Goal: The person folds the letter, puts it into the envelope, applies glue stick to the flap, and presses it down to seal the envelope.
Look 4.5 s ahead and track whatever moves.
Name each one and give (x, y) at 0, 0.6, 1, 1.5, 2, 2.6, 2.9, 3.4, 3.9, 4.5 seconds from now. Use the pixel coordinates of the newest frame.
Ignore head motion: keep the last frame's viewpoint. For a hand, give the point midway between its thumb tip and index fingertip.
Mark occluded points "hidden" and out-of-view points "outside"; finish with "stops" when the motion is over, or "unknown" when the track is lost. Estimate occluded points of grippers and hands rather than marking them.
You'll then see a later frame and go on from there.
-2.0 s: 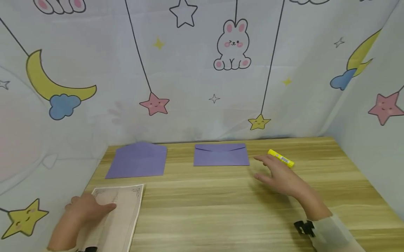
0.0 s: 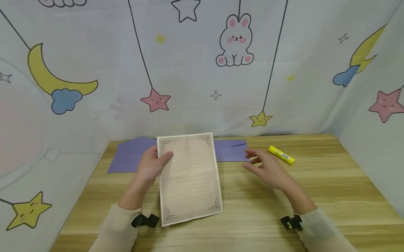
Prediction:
cream decorated letter paper: (189, 179) (222, 174) (226, 168) (224, 168) (222, 163) (221, 164) (221, 162) (221, 170) (229, 189) (223, 182)
left hand: (169, 149) (199, 149) (195, 157) (192, 152) (192, 151) (198, 159) (198, 159) (196, 162) (208, 177) (208, 174)

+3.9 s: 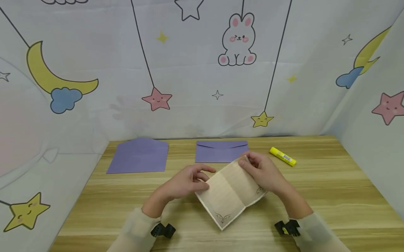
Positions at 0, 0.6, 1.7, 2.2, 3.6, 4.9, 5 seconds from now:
cream decorated letter paper: (231, 190) (225, 184) (224, 171) (222, 174) (220, 172) (235, 175) (234, 177)
left hand: (209, 178) (209, 175) (204, 169) (201, 163) (206, 164) (216, 174) (217, 174)

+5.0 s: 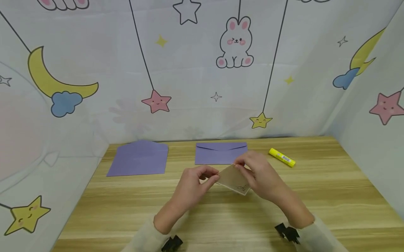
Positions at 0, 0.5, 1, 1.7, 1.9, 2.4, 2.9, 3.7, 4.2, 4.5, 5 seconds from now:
cream decorated letter paper: (233, 178) (223, 172) (216, 161) (229, 159) (235, 159) (248, 162) (251, 163) (249, 165) (246, 165) (239, 164) (228, 154)
purple envelope: (139, 159) (139, 159) (139, 159) (139, 159) (139, 159) (142, 159) (144, 162) (176, 191) (176, 186) (177, 179) (197, 172)
left hand: (217, 176) (206, 168) (202, 167) (195, 163) (179, 158) (130, 160) (129, 169) (153, 187) (151, 182) (153, 168) (172, 159)
right hand: (231, 167) (231, 157) (227, 162) (235, 158) (241, 157) (254, 158) (257, 159) (255, 160) (251, 161) (244, 162) (233, 157)

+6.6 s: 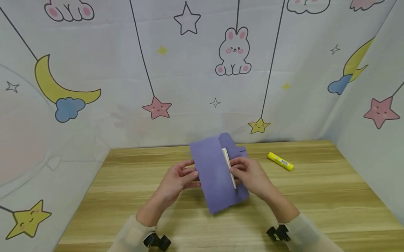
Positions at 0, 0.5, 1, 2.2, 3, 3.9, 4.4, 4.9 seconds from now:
purple envelope: (217, 173) (219, 173) (215, 168) (215, 175) (222, 192) (223, 195) stops
left hand: (196, 167) (199, 169) (197, 166) (181, 168) (187, 187) (188, 193) (188, 187) (185, 171)
right hand: (224, 167) (223, 169) (225, 161) (239, 168) (245, 183) (246, 190) (247, 188) (256, 170)

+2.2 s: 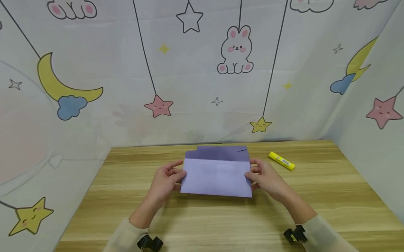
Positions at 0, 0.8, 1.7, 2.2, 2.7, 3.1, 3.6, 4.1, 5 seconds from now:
purple envelope: (217, 174) (224, 190) (224, 194) stops
yellow glue stick: (282, 161) (282, 161) (282, 161) (282, 161) (282, 161) (278, 158) (277, 158) (276, 156) (229, 169)
yellow glue stick cap: (272, 155) (272, 155) (272, 155) (272, 155) (272, 155) (272, 155) (273, 156) (271, 153) (238, 161)
left hand: (182, 167) (188, 186) (190, 192) (189, 186) (186, 170) (185, 165) (185, 162) (186, 162) (210, 168)
right hand: (240, 167) (246, 182) (247, 189) (248, 187) (257, 170) (269, 155) (271, 157) (269, 157) (228, 163)

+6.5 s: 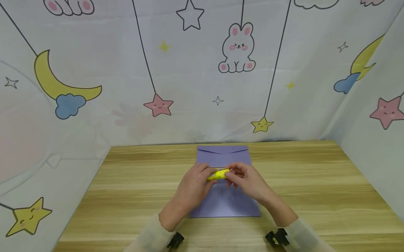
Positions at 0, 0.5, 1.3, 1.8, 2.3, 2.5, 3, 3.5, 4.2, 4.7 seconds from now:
yellow glue stick: (217, 176) (216, 175) (216, 176) (217, 176) (215, 173) (214, 172) (211, 171) (209, 170) (206, 164) (208, 165)
yellow glue stick cap: (225, 173) (226, 172) (227, 173) (226, 174) (234, 168) (246, 162) (283, 163) (285, 166) stops
left hand: (213, 176) (212, 175) (213, 175) (213, 176) (211, 175) (210, 174) (209, 172) (207, 169) (203, 162) (204, 164)
right hand: (221, 172) (221, 169) (222, 173) (222, 172) (230, 169) (242, 162) (275, 163) (278, 165) (228, 163) (212, 171)

